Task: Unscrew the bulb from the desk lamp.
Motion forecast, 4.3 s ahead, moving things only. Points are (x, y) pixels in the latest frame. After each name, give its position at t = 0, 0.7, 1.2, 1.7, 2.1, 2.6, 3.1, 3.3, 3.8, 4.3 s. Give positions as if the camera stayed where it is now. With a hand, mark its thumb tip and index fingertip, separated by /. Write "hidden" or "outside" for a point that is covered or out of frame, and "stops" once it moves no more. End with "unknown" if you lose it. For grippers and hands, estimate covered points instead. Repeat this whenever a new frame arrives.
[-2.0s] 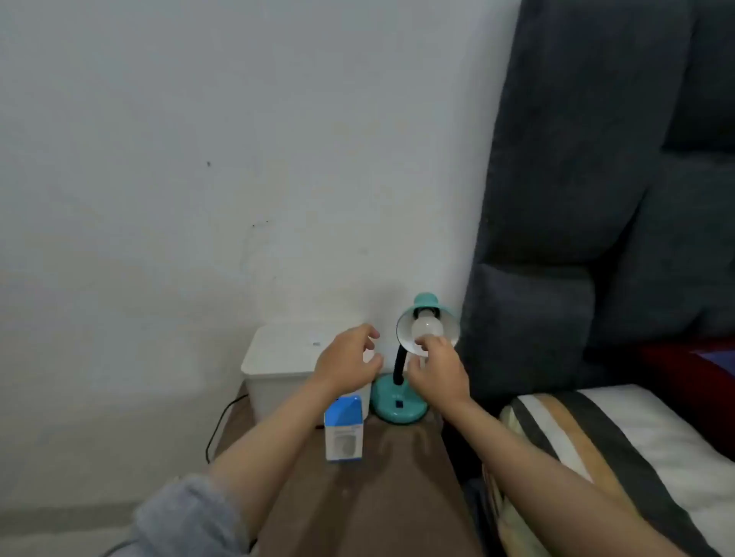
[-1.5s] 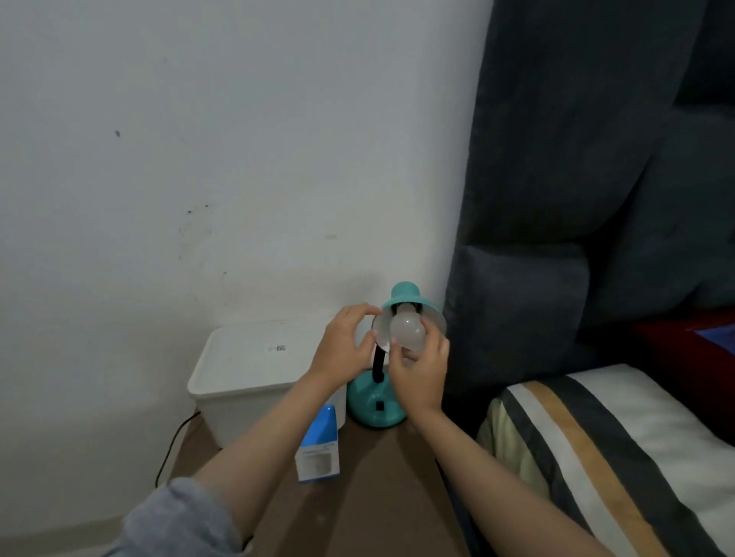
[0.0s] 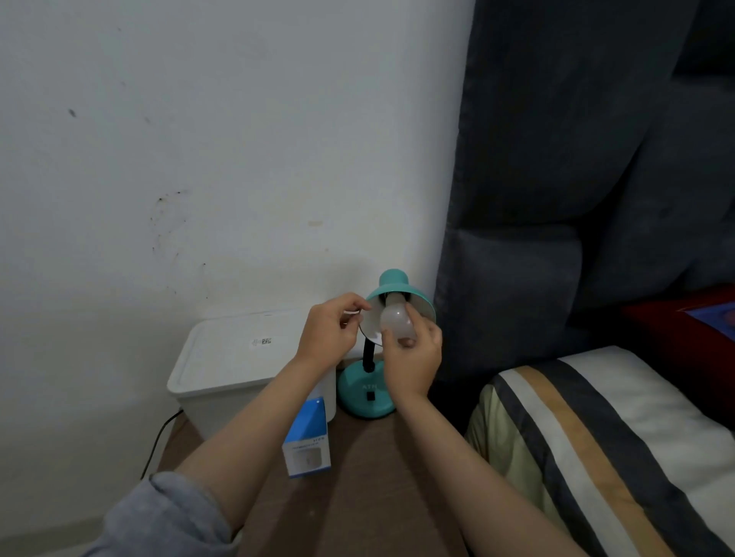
right hand: (387, 325)/(407, 304) (383, 333)/(409, 305) (381, 332)/(409, 305) (383, 331)/(409, 306) (388, 320)/(414, 310) (393, 320)/(414, 315) (388, 321)/(418, 313) (383, 326)/(411, 310) (382, 332)/(401, 309) (381, 332)/(422, 316)

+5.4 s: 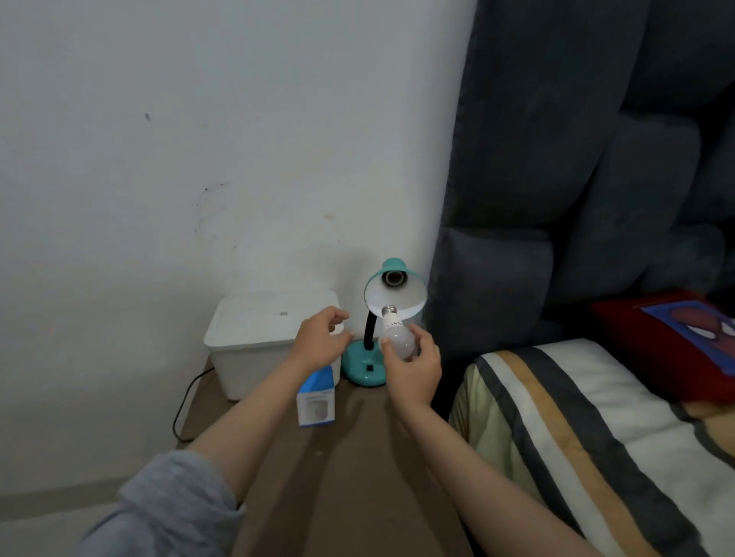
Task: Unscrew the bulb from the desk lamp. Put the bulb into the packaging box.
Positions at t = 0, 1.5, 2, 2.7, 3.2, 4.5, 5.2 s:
white light bulb: (397, 335) hidden hidden hidden hidden (345, 411) (345, 411)
white light bulb: hidden hidden hidden hidden hidden (309, 392) (328, 370)
left hand: (352, 331)/(347, 316) (312, 390)/(298, 380) (311, 388)/(296, 377) (307, 393)/(297, 377) (304, 378)/(298, 375) (299, 412)/(292, 370) (297, 409)/(290, 369)
right hand: (384, 338)/(405, 324) (330, 390)/(331, 373) (329, 390)/(333, 372) (325, 390)/(329, 374) (325, 392)/(324, 373) (307, 406)/(318, 346) (319, 376)/(331, 353)

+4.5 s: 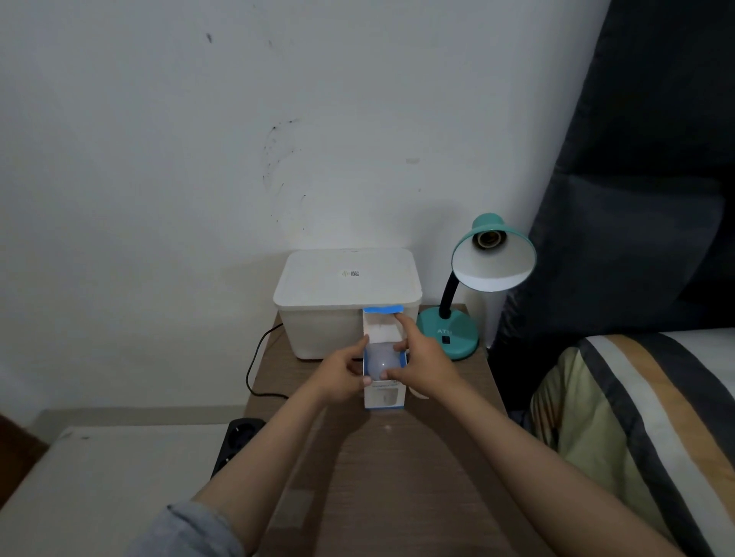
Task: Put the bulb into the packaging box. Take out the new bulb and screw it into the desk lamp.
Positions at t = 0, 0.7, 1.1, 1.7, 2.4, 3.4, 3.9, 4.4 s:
white light bulb: (382, 359) (406, 340) (441, 384) (416, 379) hidden (513, 292) (500, 265) (496, 256)
left hand: (371, 380)/(364, 334) (370, 377)/(363, 332) (372, 375)/(363, 332) (369, 373)/(363, 353) (369, 373)/(366, 357) (438, 279)/(445, 256) (456, 253)/(472, 237) (451, 254)/(468, 244)
right hand: (380, 375)/(395, 311) (397, 346)/(411, 322) (414, 319)/(419, 336) (395, 360)/(398, 347) (398, 367)/(400, 355) (502, 305)/(521, 270) (484, 277)/(508, 245) (481, 267)/(503, 240)

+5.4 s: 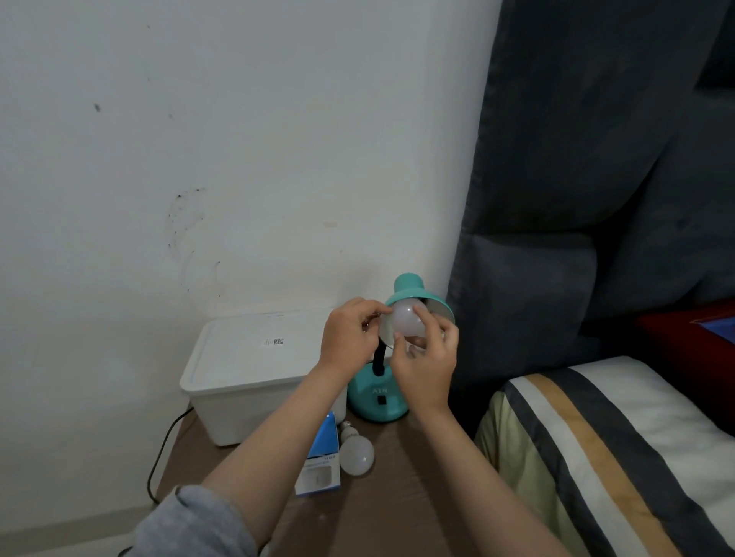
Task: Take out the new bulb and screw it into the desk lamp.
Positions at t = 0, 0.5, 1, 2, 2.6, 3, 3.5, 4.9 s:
right hand: (398, 334)/(414, 307) (404, 338)/(423, 312) (401, 337)/(422, 311) (397, 334)/(423, 315) (401, 333)/(429, 316) (401, 336)/(419, 313) (402, 338)/(405, 316) (401, 337)/(423, 310)

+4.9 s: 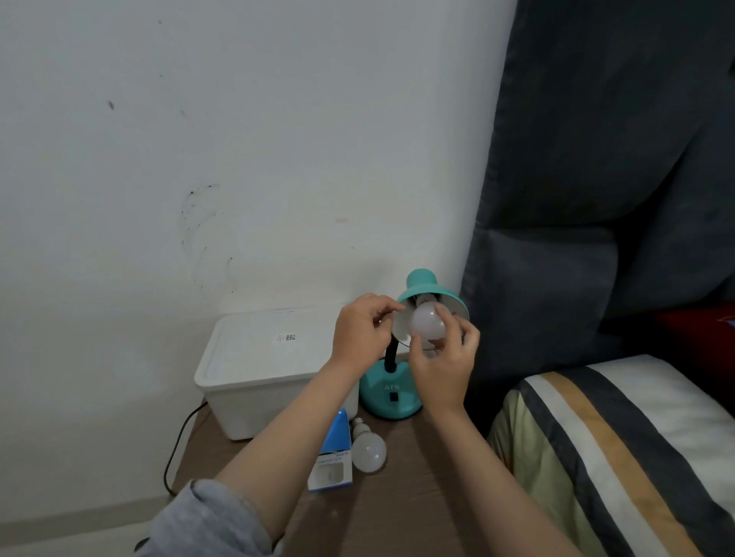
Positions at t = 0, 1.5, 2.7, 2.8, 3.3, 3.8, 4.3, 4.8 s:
right hand: (414, 334)/(437, 306) (409, 324)/(443, 313) (411, 323)/(444, 316) (412, 324)/(445, 311) (410, 330)/(440, 309) (417, 318)/(450, 314) (408, 328)/(442, 316) (411, 336)/(438, 314)

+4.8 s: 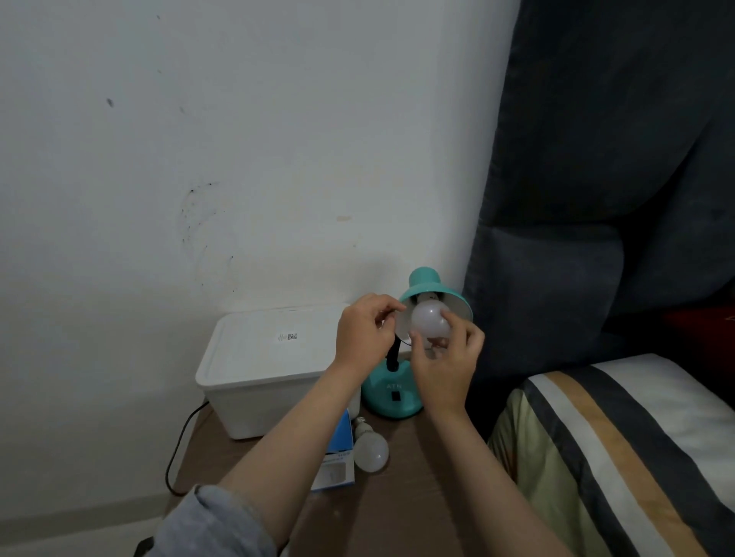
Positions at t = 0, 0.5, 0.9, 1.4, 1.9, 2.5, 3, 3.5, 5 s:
right hand: (413, 336)/(441, 313) (415, 333)/(438, 308) (419, 325)/(445, 307) (418, 330)/(442, 308) (418, 330)/(448, 314) (416, 326)/(445, 306) (414, 330)/(450, 310) (419, 322)/(449, 326) (420, 321)/(451, 317)

